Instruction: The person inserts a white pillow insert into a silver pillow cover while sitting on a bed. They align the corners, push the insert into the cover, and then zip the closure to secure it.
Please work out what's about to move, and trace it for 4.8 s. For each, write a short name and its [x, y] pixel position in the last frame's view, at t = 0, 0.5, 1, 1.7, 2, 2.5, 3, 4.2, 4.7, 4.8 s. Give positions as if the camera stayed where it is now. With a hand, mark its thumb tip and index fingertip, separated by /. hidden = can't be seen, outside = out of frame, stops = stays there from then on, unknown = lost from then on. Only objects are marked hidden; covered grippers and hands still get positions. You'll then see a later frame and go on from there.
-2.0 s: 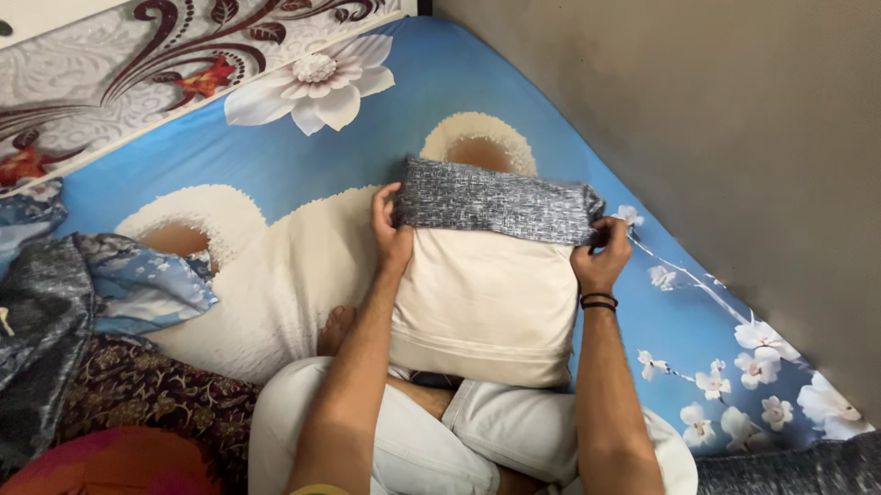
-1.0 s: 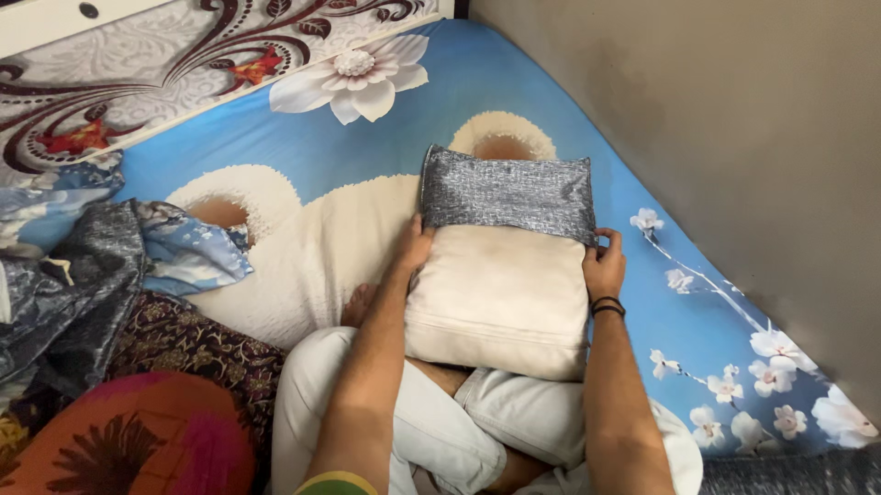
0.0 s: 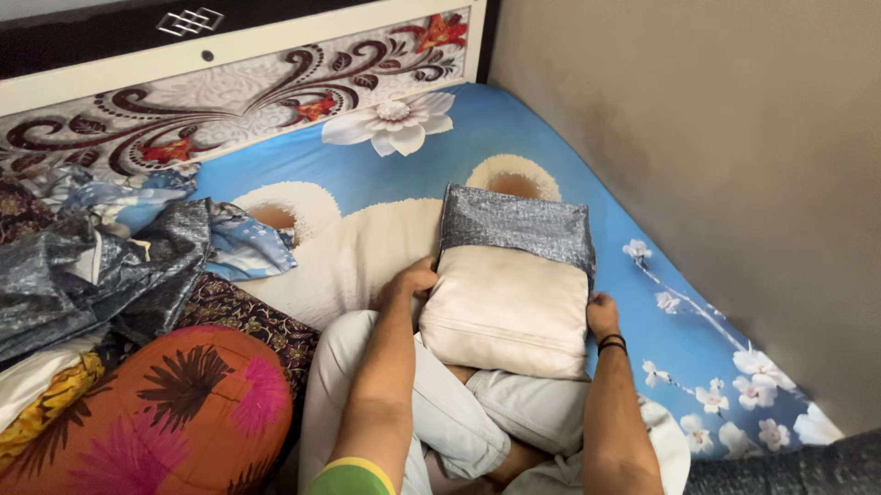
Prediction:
silver pillow cover: [518, 226] [519, 217] [502, 208] [519, 207] [518, 218] [508, 220] [510, 212] [513, 213] [514, 220] [509, 225]
white pillow insert with a leaf-patterned side: [505, 305] [509, 299] [500, 292] [507, 292] [510, 301] [501, 301] [507, 288] [498, 294] [502, 301] [499, 308]
left hand: [436, 281]/[442, 267] [436, 277]/[442, 273] [446, 262]/[453, 258] [439, 258]/[435, 257] [440, 278]/[435, 277] [436, 277]/[435, 275] [441, 266]/[439, 260] [456, 235]/[457, 216] [439, 246]/[436, 233] [438, 255]/[436, 240]
right hand: [590, 294]/[585, 288] [570, 294]/[569, 293] [556, 288]/[552, 284] [568, 298]/[577, 297] [570, 318]/[571, 319] [559, 314]/[565, 308] [566, 302]/[562, 295] [552, 251]/[551, 234] [581, 267]/[590, 257] [582, 272]/[586, 266]

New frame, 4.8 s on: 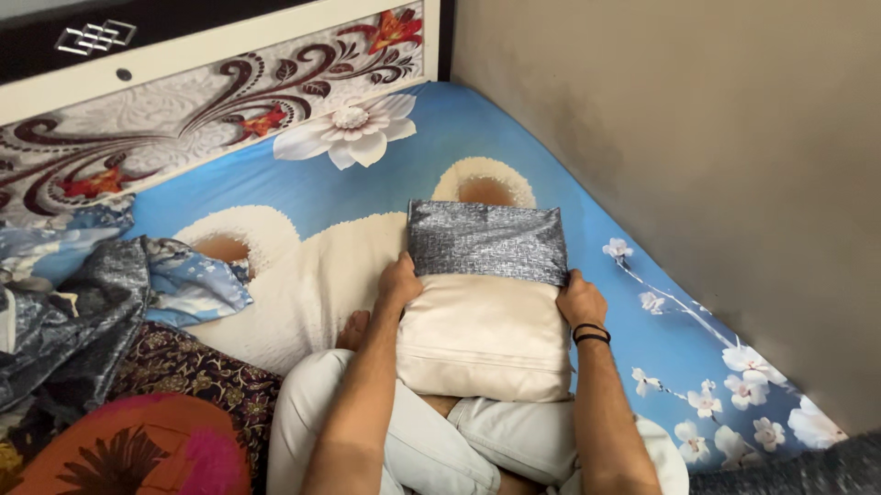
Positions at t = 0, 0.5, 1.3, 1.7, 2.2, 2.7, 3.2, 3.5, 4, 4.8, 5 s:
silver pillow cover: [487, 241] [488, 262] [499, 220] [483, 229] [491, 230] [483, 222] [517, 169] [499, 194] [494, 213] [494, 240] [492, 239]
white pillow insert with a leaf-patterned side: [483, 331] [485, 343] [482, 315] [480, 310] [483, 312] [481, 308] [509, 245] [499, 268] [501, 291] [532, 323] [523, 327]
left hand: [413, 279]/[409, 262] [404, 304]/[405, 284] [428, 258]/[402, 222] [425, 260]/[397, 248] [437, 265]/[407, 244] [428, 258]/[397, 252] [442, 253]/[424, 235] [441, 278]/[422, 261] [441, 318]/[436, 280] [517, 413]/[521, 395] [496, 344]/[503, 333]
right hand: [568, 286]/[572, 278] [569, 315]/[575, 305] [562, 292]/[588, 243] [551, 274]/[561, 264] [552, 274]/[567, 267] [547, 268]/[563, 272] [581, 262]/[575, 251] [562, 278]/[558, 282] [556, 288]/[564, 285] [442, 318]/[439, 288] [538, 301]/[549, 249]

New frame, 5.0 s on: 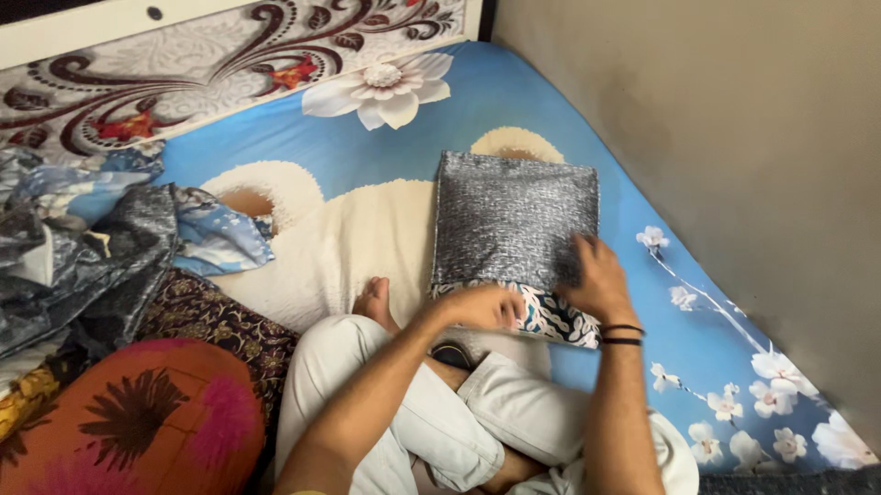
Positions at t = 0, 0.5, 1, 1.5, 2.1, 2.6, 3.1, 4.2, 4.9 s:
silver pillow cover: [516, 221] [513, 212] [515, 218] [518, 218] [516, 216] [520, 214] [516, 216] [518, 212] [517, 240]
white pillow insert with a leaf-patterned side: [540, 312] [504, 297] [508, 306] [512, 303] [512, 299] [513, 301] [510, 302] [516, 289] [519, 316]
left hand: [510, 327]/[518, 317] [491, 284]/[489, 243] [486, 282]/[486, 247] [436, 253]/[429, 234] [446, 249]/[443, 217] [460, 242]/[455, 232] [455, 245]/[442, 218] [440, 246]/[438, 237] [450, 253]/[444, 241]
right hand: [558, 289]/[574, 236] [524, 270]/[517, 243] [545, 280]/[540, 250] [605, 281]/[603, 258] [596, 264]/[593, 237] [580, 262]/[585, 250] [588, 265]/[594, 237] [596, 263]/[600, 257] [604, 275]/[617, 268]

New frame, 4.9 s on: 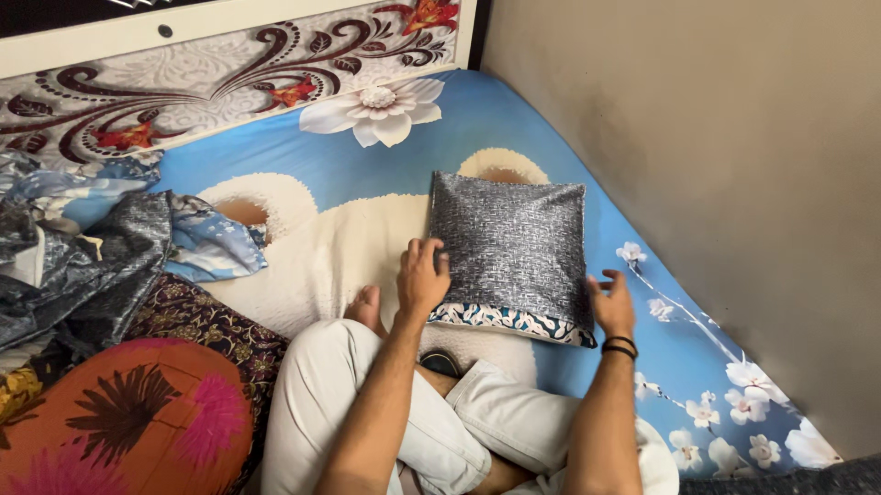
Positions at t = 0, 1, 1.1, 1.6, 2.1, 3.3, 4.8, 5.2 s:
silver pillow cover: [508, 247] [507, 214] [504, 216] [502, 215] [496, 221] [498, 233] [499, 223] [494, 221]
white pillow insert with a leaf-patterned side: [509, 320] [520, 277] [518, 286] [504, 289] [495, 296] [492, 303] [499, 296] [490, 301]
left hand: [444, 259]/[438, 247] [524, 347]/[528, 335] [511, 378]/[519, 371] [449, 250]/[427, 226] [415, 255]/[416, 237] [427, 261]/[422, 251] [438, 257]/[426, 221] [472, 271]/[448, 238]
right hand: [591, 284]/[602, 279] [418, 306]/[421, 286] [424, 296]/[426, 277] [579, 280]/[585, 259] [568, 275]/[571, 246] [565, 269]/[573, 263] [572, 252]/[587, 228] [495, 250]/[504, 225]

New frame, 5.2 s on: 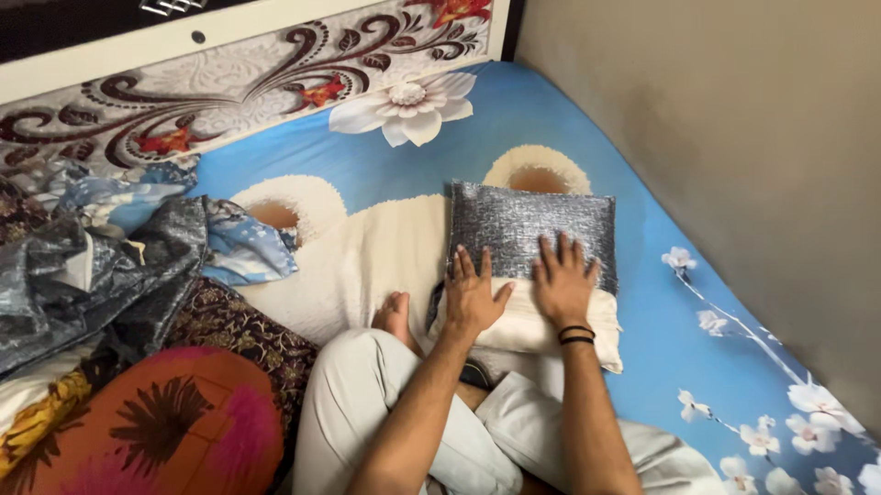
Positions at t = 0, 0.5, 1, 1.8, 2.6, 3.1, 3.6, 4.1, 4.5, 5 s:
silver pillow cover: [533, 231] [539, 239] [527, 230] [542, 232] [539, 268] [544, 272] [552, 256] [544, 254] [542, 250] [541, 245]
white pillow insert with a leaf-patterned side: [526, 315] [521, 321] [516, 305] [539, 308] [570, 348] [535, 353] [532, 344] [523, 331] [529, 326] [528, 319]
left hand: [508, 284]/[483, 248] [511, 235]/[513, 214] [510, 230]/[508, 204] [486, 258]/[454, 240] [561, 374]/[552, 350] [472, 251]/[448, 237] [478, 255]/[475, 234] [485, 319]/[494, 250] [454, 289]/[464, 246] [454, 274]/[459, 236]
right hand: [533, 262]/[543, 235] [514, 293]/[505, 284] [518, 228]/[522, 207] [606, 276]/[618, 282] [464, 318]/[475, 261] [618, 280]/[633, 289] [610, 279]/[635, 278] [569, 356]/[584, 270] [620, 328]/[622, 282] [622, 321]/[617, 280]

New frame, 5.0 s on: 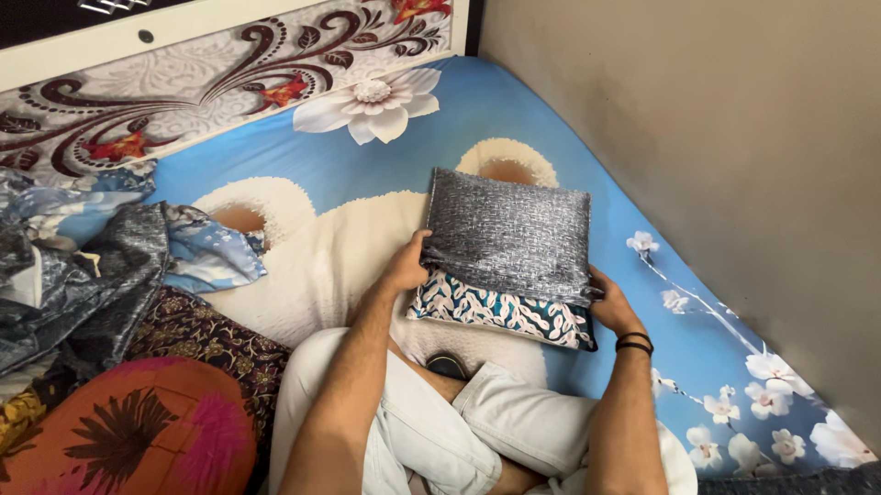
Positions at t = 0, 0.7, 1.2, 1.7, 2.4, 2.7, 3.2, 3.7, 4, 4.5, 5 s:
silver pillow cover: [508, 234] [506, 230] [510, 227] [509, 225] [506, 231] [502, 228] [495, 246] [502, 249] [535, 233] [522, 244] [523, 235]
white pillow insert with a leaf-patterned side: [500, 308] [501, 304] [502, 303] [500, 294] [494, 297] [495, 298] [465, 309] [489, 320] [518, 300] [537, 317] [523, 311]
left hand: [424, 267]/[427, 229] [440, 265]/[417, 227] [441, 260]/[431, 239] [436, 239]/[425, 231] [439, 249]/[440, 219] [413, 253]/[427, 243] [393, 289]/[393, 287] [450, 309]/[438, 238] [468, 270]/[457, 230] [503, 382]/[508, 359] [473, 290]/[443, 242]
right hand: [590, 303]/[584, 263] [589, 291]/[586, 262] [590, 272]/[575, 265] [581, 270]/[586, 266] [564, 286]/[578, 246] [587, 285]/[576, 276] [596, 300]/[596, 296] [564, 288]/[573, 290] [601, 263]/[610, 246] [438, 335]/[426, 305] [587, 274]/[610, 267]

